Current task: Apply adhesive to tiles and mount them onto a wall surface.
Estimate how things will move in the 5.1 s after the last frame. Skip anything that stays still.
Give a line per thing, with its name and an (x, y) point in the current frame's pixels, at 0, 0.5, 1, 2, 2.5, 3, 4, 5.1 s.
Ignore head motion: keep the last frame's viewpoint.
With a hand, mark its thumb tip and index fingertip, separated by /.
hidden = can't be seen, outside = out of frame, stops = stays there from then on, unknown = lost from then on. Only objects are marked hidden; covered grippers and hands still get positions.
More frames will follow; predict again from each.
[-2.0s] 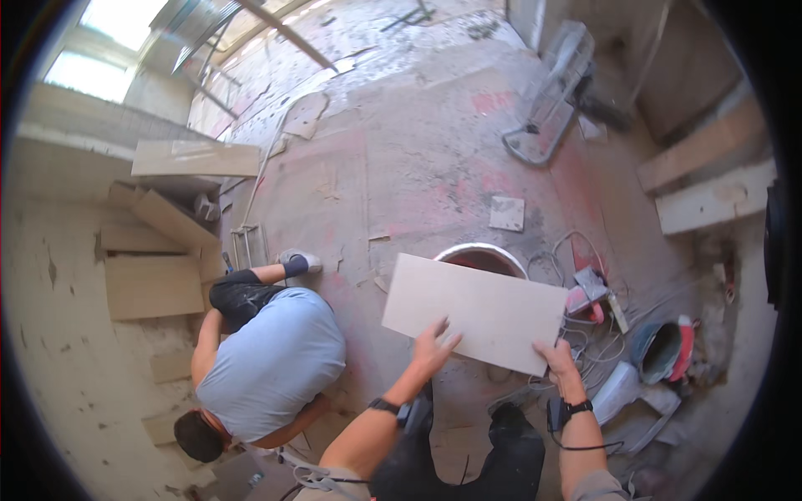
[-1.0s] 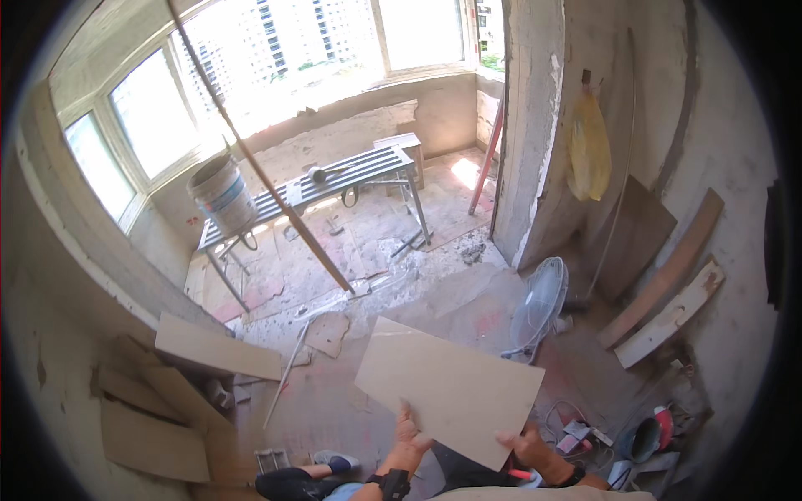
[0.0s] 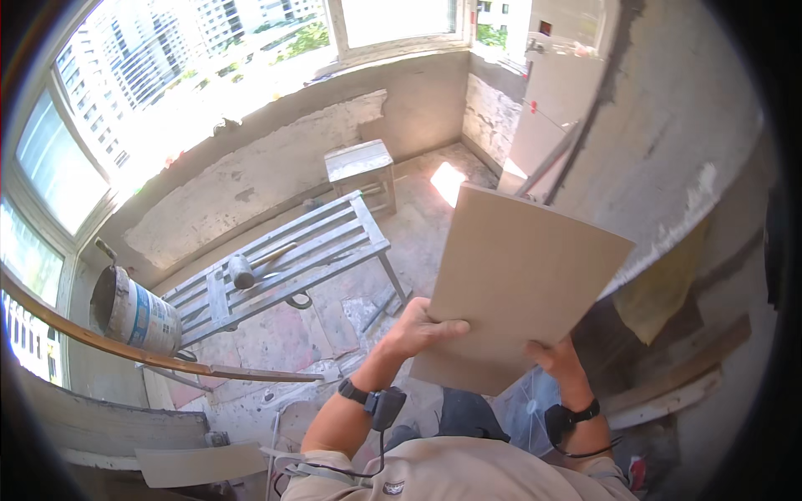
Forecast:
beige ceramic tile: (516, 288) (460, 134) (416, 104) (344, 121) (352, 112) (351, 116) (347, 108) (304, 38)
slatted metal work platform: (269, 272) (269, 272) (269, 272) (288, 295) (282, 293) (320, 280) (331, 295) (321, 280)
left hand: (466, 322)/(468, 311) (358, 235)/(359, 240) (353, 228)/(355, 237) (368, 256)/(367, 263) (356, 250)/(357, 260) (406, 235)/(403, 248) (451, 230)/(454, 239) (406, 193)/(404, 205)
right hand: (521, 343)/(526, 320) (482, 153)/(484, 158) (431, 107)/(433, 109) (352, 111)/(352, 113) (366, 99)/(365, 100) (357, 104)/(359, 105) (352, 101)/(353, 102) (333, 22)/(324, 26)

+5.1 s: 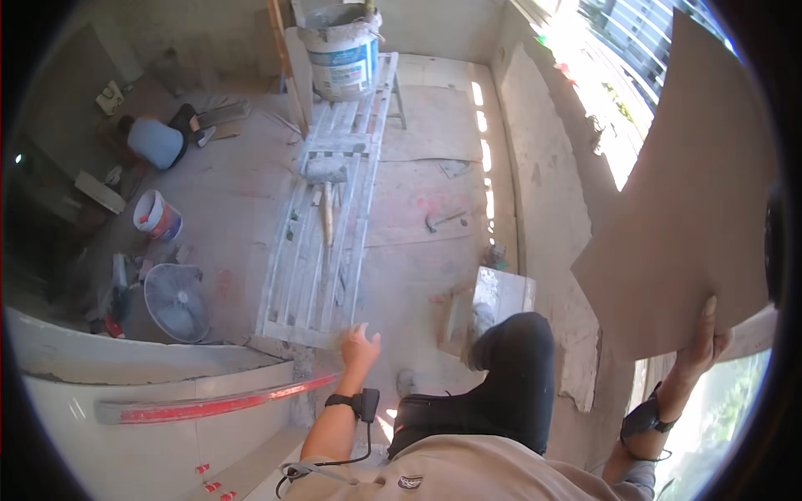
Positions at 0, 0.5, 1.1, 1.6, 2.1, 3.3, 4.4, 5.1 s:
beige ceramic tile: (683, 213) (577, 113) outside hidden hidden (80, 193) hidden hidden
mortar trowel: (370, 10) (370, 10) hidden hidden hidden (383, 40) outside hidden
left hand: (376, 332)/(365, 320) (383, 304)/(366, 300) (202, 106)/(207, 118) unknown
right hand: (716, 299)/(713, 278) (621, 141)/(626, 154) outside unknown

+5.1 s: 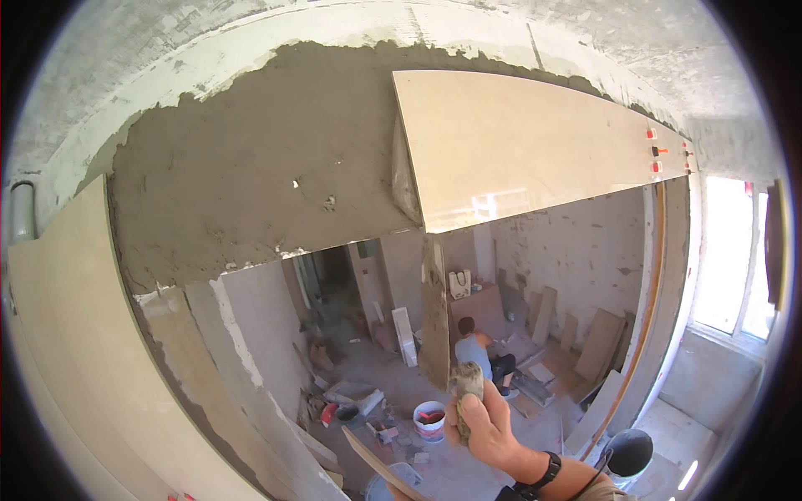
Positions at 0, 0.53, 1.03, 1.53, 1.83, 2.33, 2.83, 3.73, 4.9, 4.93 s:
beige ceramic tile: (382, 467) (354, 467) (343, 468) outside outside outside outside (389, 313) (222, 193) (221, 193)
mortar trowel: (441, 332) (406, 286) (381, 171) (536, 318) (642, 415) (615, 471) hidden hidden hidden hidden
left hand: (386, 480)/(407, 472) (375, 482)/(397, 475) (373, 484)/(396, 477) outside/(402, 498) outside outside outside (315, 332)/(215, 301) (161, 256)/(176, 231) (162, 256)/(176, 232)
right hand: (468, 393)/(456, 392) (415, 351)/(411, 356) (383, 228)/(370, 249) (560, 385)/(529, 388) (627, 440)/(620, 445) (622, 481)/(623, 479) (592, 486)/(596, 482) (392, 416)/(376, 401) (255, 235)/(248, 226) (254, 235)/(248, 226)

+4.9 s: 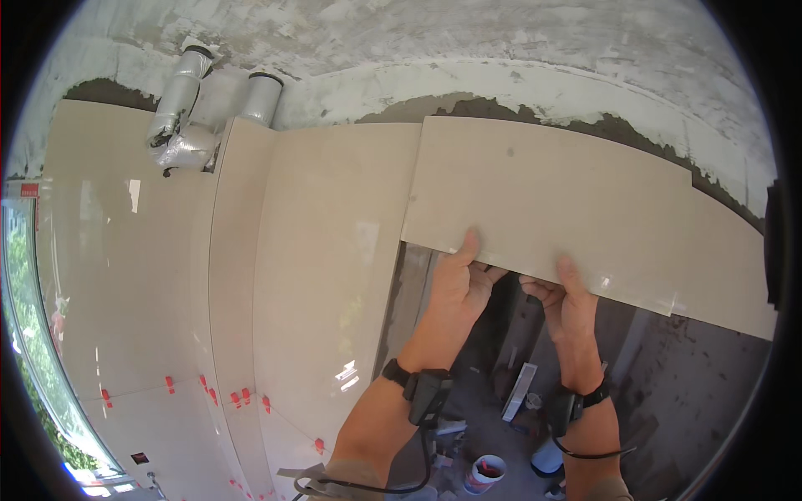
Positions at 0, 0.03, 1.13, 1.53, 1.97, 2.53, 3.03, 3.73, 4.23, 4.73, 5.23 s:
beige ceramic tile: (549, 207) (547, 206) (566, 206) (558, 211) (556, 209) (532, 201) (536, 203) (537, 201) (538, 203) (551, 211) (543, 207)
left hand: (474, 223)/(483, 209) (474, 223)/(481, 210) (451, 218)/(457, 209) (454, 221)/(461, 213) (477, 225)/(480, 214) (473, 221)/(480, 217) (474, 234)/(488, 240) (473, 235)/(487, 238) (476, 236)/(487, 238) (463, 238)/(474, 241) (464, 237)/(473, 238)
right hand: (564, 251)/(552, 240) (563, 251)/(551, 240) (561, 253)/(542, 246) (559, 259)/(537, 256) (578, 260)/(556, 258) (577, 256)/(558, 256) (577, 258)/(559, 256) (577, 259)/(557, 259) (578, 259)/(558, 259) (569, 264)/(547, 262) (567, 262)/(548, 261)

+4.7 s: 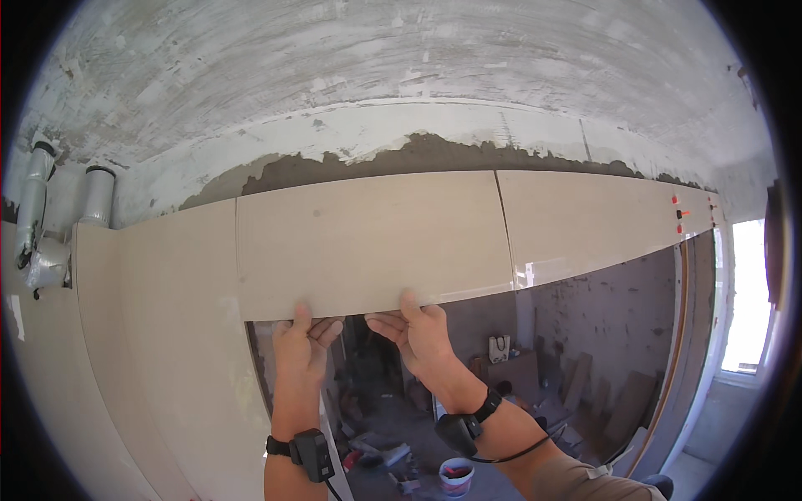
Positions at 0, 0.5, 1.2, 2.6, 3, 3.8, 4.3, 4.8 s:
beige ceramic tile: (373, 244) (364, 244) (390, 250) outside outside (647, 477) (634, 497) outside
left hand: (300, 298)/(313, 296) (300, 297)/(310, 293) (302, 308)/(314, 305) outside outside (637, 462)/(623, 475) (626, 482)/(612, 492) (613, 496)/outside
right hand: (407, 286)/(386, 291) (405, 285)/(388, 289) (419, 299)/(395, 303) outside outside unknown

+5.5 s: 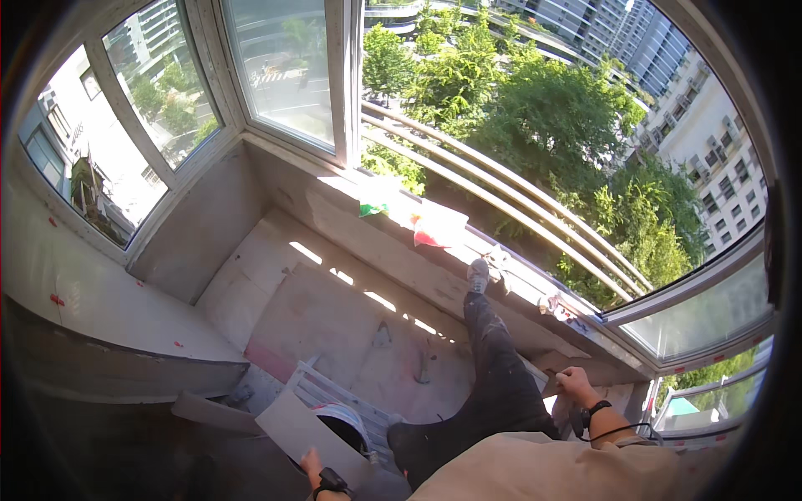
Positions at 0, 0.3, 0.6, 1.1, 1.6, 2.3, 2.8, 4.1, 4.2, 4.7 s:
white tile leveling clips: hidden hidden hidden hidden hidden hidden hidden (402, 206) (402, 209) (400, 255)
left hand: (310, 444)/(311, 451) (315, 461)/(317, 467) (346, 470)/(347, 479) (418, 440)/(415, 449) (420, 435)/(417, 444) (410, 413)/(409, 417) (408, 397)/(408, 402) (395, 255)/(395, 258) (393, 249)/(393, 251) (388, 248)/(390, 245)
right hand: (556, 371)/(557, 373) (534, 288)/(537, 290) (433, 227)/(433, 229) (388, 208)/(380, 204) (392, 203)/(386, 197) (397, 198)/(395, 197) (404, 201)/(401, 199) (404, 204)/(404, 203) stops

